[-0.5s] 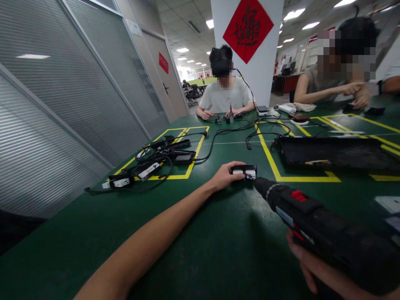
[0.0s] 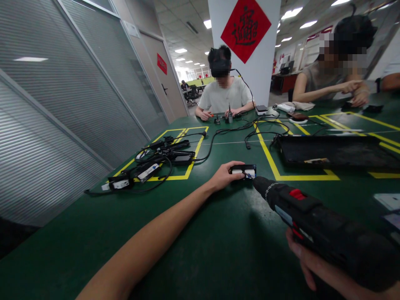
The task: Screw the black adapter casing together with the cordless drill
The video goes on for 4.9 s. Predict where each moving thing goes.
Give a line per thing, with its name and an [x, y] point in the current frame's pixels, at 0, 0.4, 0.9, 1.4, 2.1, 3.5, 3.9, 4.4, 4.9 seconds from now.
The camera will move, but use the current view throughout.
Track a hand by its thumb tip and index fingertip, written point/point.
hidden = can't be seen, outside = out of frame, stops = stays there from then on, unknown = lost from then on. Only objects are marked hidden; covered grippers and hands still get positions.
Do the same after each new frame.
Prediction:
right hand: [290, 251]/[292, 250] [287, 246]/[285, 239] [286, 241]/[289, 244] [283, 243]/[291, 253] [285, 242]/[289, 247] [286, 245]/[284, 244] [285, 239]/[285, 244] [287, 238]/[286, 242] [284, 238]/[282, 239]

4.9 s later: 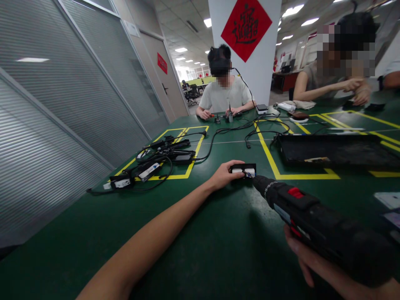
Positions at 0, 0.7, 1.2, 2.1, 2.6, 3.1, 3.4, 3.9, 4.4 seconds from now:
right hand: [282, 236]/[281, 237] [282, 241]/[286, 245] [282, 239]/[285, 245] [282, 241]/[286, 247] [278, 240]/[286, 249] [284, 237]/[282, 236] [283, 240]/[285, 240] [282, 240]/[284, 247] [287, 235]/[282, 240]

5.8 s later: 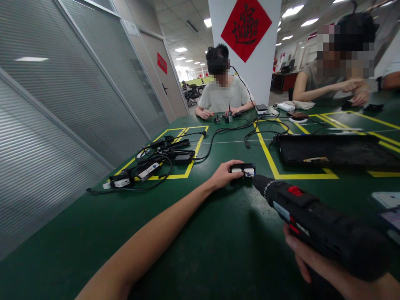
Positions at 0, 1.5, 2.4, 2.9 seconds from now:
right hand: [286, 237]/[284, 237] [287, 236]/[281, 239] [284, 237]/[282, 245] [290, 240]/[304, 273]

